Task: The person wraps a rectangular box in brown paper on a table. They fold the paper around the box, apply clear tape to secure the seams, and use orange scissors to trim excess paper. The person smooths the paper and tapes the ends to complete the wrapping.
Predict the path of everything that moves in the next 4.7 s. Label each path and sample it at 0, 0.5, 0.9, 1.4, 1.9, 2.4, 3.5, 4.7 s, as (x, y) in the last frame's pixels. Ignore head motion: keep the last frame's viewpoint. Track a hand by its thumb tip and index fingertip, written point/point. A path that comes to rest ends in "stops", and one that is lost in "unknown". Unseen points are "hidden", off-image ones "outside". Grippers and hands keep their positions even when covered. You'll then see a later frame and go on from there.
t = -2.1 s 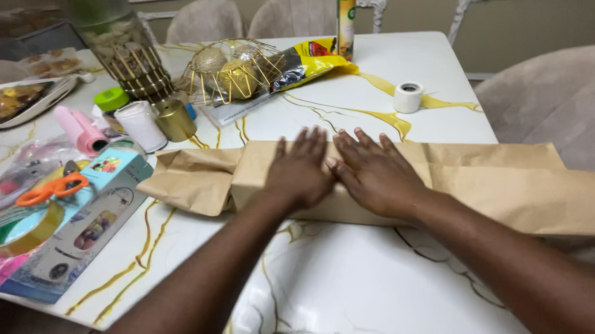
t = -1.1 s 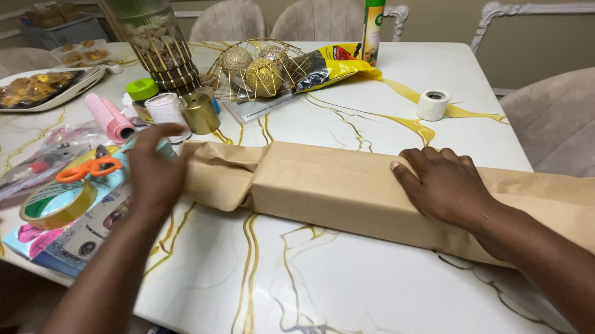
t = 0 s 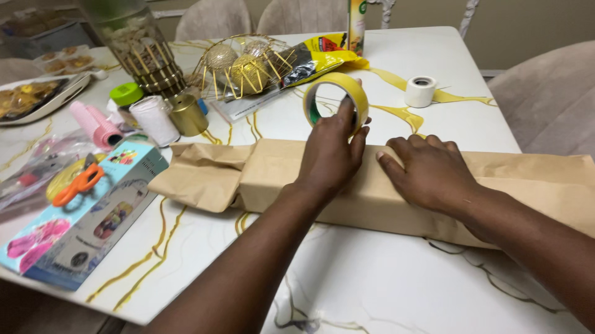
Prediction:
roll of clear yellowish tape: (336, 105) (345, 113) stops
left hand: (364, 131)/(355, 112) (372, 134)/(370, 123) (372, 134)/(366, 129) (370, 134)/(368, 126) (372, 135)/(367, 127) (374, 136)/(371, 127) stops
right hand: (383, 159)/(393, 150) (384, 131)/(385, 94) (376, 121)/(374, 105) (377, 115)/(367, 87) (377, 114)/(374, 100) (378, 98)/(370, 95) (379, 103)/(371, 91) (381, 103)/(382, 98)

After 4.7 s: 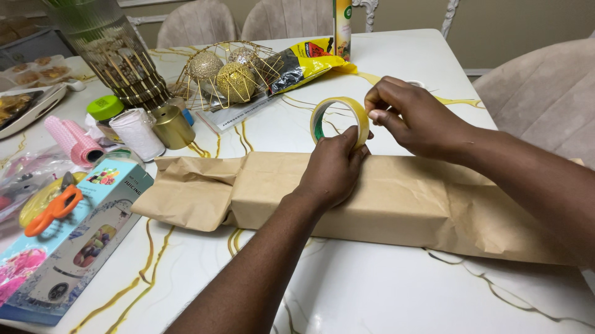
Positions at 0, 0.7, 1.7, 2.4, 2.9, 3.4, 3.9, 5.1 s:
roll of clear yellowish tape: (339, 124) (339, 124) (330, 126) (322, 115) (211, 108) (205, 160) (210, 160) (241, 164)
left hand: (369, 148)/(368, 136) (368, 148)/(367, 133) (366, 145)/(347, 156) (348, 144)/(336, 143) (234, 89)/(209, 106) (247, 161)/(210, 161) (254, 166)/(212, 155) (270, 176)/(241, 148)
right hand: (374, 116)/(375, 111) (372, 121)/(367, 107) (414, 134)/(404, 142) (407, 119)/(399, 126) (420, 122)/(411, 130) (432, 126)/(422, 135) (435, 125)/(431, 144) (441, 128)/(429, 145)

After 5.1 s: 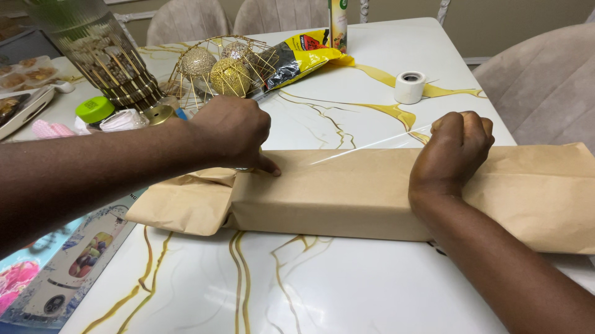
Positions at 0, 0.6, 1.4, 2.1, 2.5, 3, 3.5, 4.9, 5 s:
roll of clear yellowish tape: (242, 167) hidden hidden hidden (242, 158) (230, 156) (208, 161) (212, 177) (214, 168)
left hand: (273, 178)/(241, 150) (276, 180)/(246, 150) (273, 180)/(245, 149) (276, 181)/(246, 153) (275, 182)/(244, 149) (264, 173)/(239, 143) (227, 161)/(192, 148) (226, 172)/(205, 176) (230, 170)/(209, 172)
right hand: (452, 121)/(439, 140) (447, 143)/(448, 156) (441, 165)/(454, 127) (380, 224)/(394, 174) (333, 209)/(364, 148) (286, 230)/(289, 176) (282, 236)/(288, 174) (241, 232)/(246, 175) (292, 230)/(294, 175)

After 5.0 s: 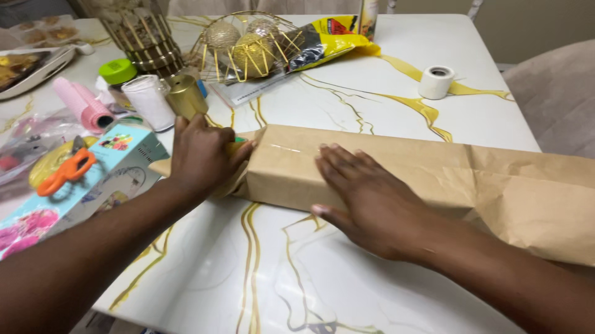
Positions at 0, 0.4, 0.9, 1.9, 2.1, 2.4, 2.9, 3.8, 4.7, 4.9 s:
box wrapped in brown paper: (359, 173) (371, 183) (387, 184) stops
roll of clear yellowish tape: (232, 149) (239, 156) (248, 181) (244, 188) (245, 188) (246, 188) (247, 188) (226, 172) (224, 167) (213, 170)
orange-handled scissors: (71, 168) (71, 168) (71, 168) (113, 155) (198, 154) (232, 174) (325, 221) (300, 268) (266, 261) (266, 263)
left hand: (253, 150)/(232, 151) (264, 155)/(238, 150) (270, 176)/(244, 181) (114, 144)/(106, 151) (206, 151)/(196, 136) (255, 170)/(245, 153) (229, 196)/(206, 189) (201, 155)/(203, 160) (189, 151)/(196, 155) (176, 152)/(175, 154)
right hand: (314, 212)/(318, 159) (435, 217)/(455, 164) (487, 199)/(466, 148) (235, 222)/(221, 204) (228, 203)/(222, 187) (263, 210)/(247, 202) (354, 198)/(334, 256) (315, 242)/(320, 302) (262, 260)/(287, 296) (253, 272)/(290, 306)

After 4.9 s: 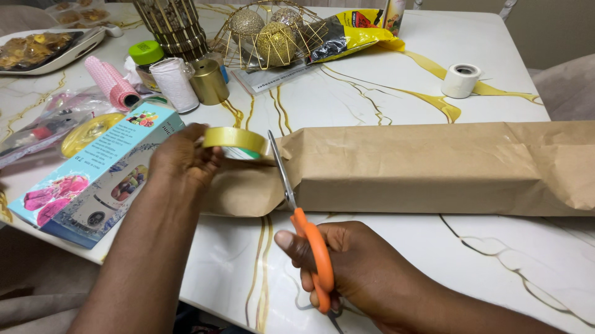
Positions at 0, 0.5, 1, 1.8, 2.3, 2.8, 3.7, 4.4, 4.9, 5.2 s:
box wrapped in brown paper: (409, 168) (409, 168) (409, 168) (409, 168) (421, 159) (417, 165) (428, 168) (424, 173) (411, 176) (404, 175)
roll of clear yellowish tape: (235, 144) (90, 129) (100, 152) stops
orange-handled scissors: (299, 217) (347, 156) (471, 49) (439, 72) (439, 73) (433, 78) (396, 91) (582, 87) (587, 120) (580, 102)
left hand: (200, 123)/(199, 126) (69, 129)/(47, 128) (171, 105)/(169, 75) (373, 179)/(340, 141) (349, 174)/(310, 154) (341, 157)/(302, 143) (318, 167)/(312, 159) (300, 170)/(295, 157) (307, 149)/(292, 140) (177, 143)/(155, 114)
right hand: (275, 236)/(309, 272) (357, 210)/(351, 205) (448, 52)/(444, 62) (421, 78)/(418, 90) (421, 79)/(420, 91) (415, 83)/(412, 95) (387, 102)/(378, 110) (564, 89)/(550, 100) (563, 110)/(554, 124) (546, 102)/(531, 112)

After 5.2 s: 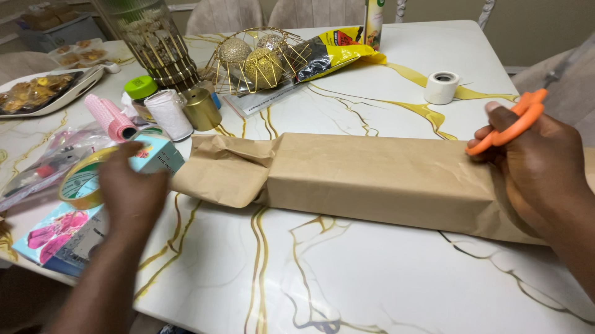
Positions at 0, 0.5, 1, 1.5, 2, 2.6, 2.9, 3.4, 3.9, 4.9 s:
roll of clear yellowish tape: (88, 183) (92, 168) (201, 153) (283, 160) (312, 164) (330, 165) (394, 137) (382, 146) (371, 145) hidden
orange-handled scissors: (528, 103) (284, 235) (287, 240) stops
left hand: (162, 169)/(140, 143) (102, 176)/(94, 171) (178, 170)/(186, 163) (266, 175)/(270, 167) (290, 180)/(293, 169) (347, 163)/(317, 161) (409, 135)/(367, 135) (420, 141)/(367, 140) (405, 155)/(373, 117) (400, 148)/(394, 127)
right hand: (495, 106)/(486, 115) (307, 265)/(315, 255) (295, 224)/(297, 216) (327, 147)/(321, 149) (353, 153)/(345, 158) (434, 159)/(421, 169) (557, 155)/(537, 167) (522, 182)/(518, 192) (506, 188)/(509, 200) (438, 190)/(473, 158)

